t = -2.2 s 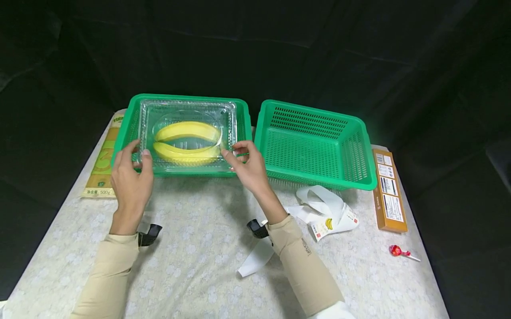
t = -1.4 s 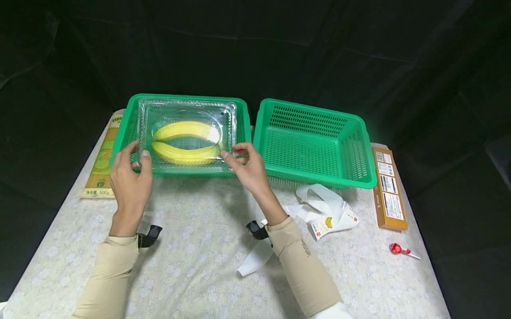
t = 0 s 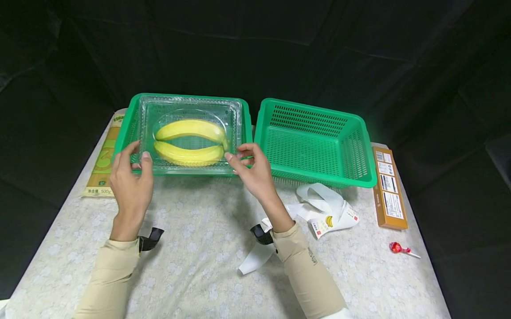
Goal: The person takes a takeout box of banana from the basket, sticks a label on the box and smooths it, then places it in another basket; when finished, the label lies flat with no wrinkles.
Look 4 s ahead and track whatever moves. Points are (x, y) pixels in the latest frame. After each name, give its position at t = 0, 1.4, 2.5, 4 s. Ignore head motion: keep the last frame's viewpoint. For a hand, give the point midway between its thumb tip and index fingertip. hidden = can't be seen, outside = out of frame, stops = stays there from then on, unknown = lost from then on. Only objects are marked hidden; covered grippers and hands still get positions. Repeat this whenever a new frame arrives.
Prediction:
clear plastic takeout box of bananas: (190, 136) (191, 140) (187, 146) (187, 154)
left hand: (157, 148) (157, 150) (151, 151) (149, 157)
right hand: (242, 153) (243, 154) (243, 155) (242, 165)

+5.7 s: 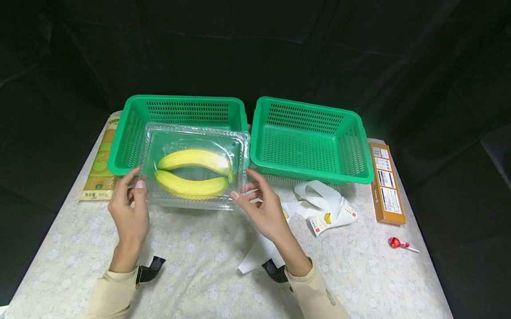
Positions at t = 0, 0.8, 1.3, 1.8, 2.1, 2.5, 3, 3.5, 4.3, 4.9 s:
clear plastic takeout box of bananas: (194, 167) (201, 180) (208, 192) (213, 199) (215, 204) (218, 214) (218, 213) (217, 202) stops
left hand: (155, 173) (162, 182) (171, 199) (178, 208) (181, 213) (190, 213) (190, 209) (190, 201) (191, 197) (190, 197)
right hand: (250, 180) (257, 193) (262, 209) (267, 213) (267, 216) (269, 218) (268, 216) (268, 204) (267, 202) (288, 201)

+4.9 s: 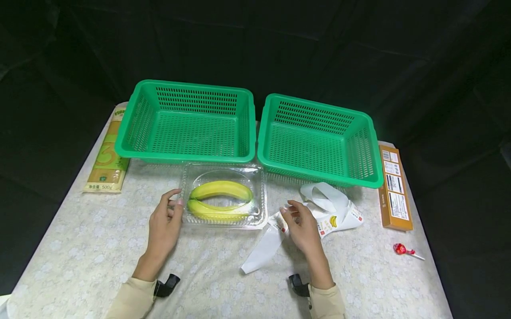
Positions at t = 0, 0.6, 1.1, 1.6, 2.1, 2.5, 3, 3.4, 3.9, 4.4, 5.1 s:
right hand: (293, 202) (293, 207) (293, 206) (296, 204) (291, 214) (291, 216) stops

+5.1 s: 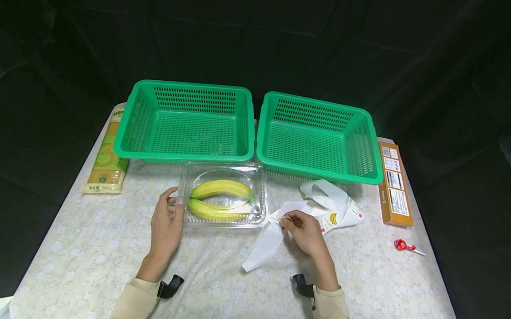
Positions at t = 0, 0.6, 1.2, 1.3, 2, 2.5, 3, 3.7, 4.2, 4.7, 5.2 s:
white label with banana picture: (284, 222) (282, 222) (279, 220) (276, 219) (242, 225) (238, 221) (235, 214) (230, 202) (228, 189) stops
left hand: (193, 191) (194, 193) (193, 192) (193, 192) (245, 227) (241, 226) (237, 220) (233, 211) (233, 199) stops
right hand: (290, 217) (288, 218) (285, 216) (282, 216) (248, 220) (251, 216) (249, 206) (243, 193) (241, 180) stops

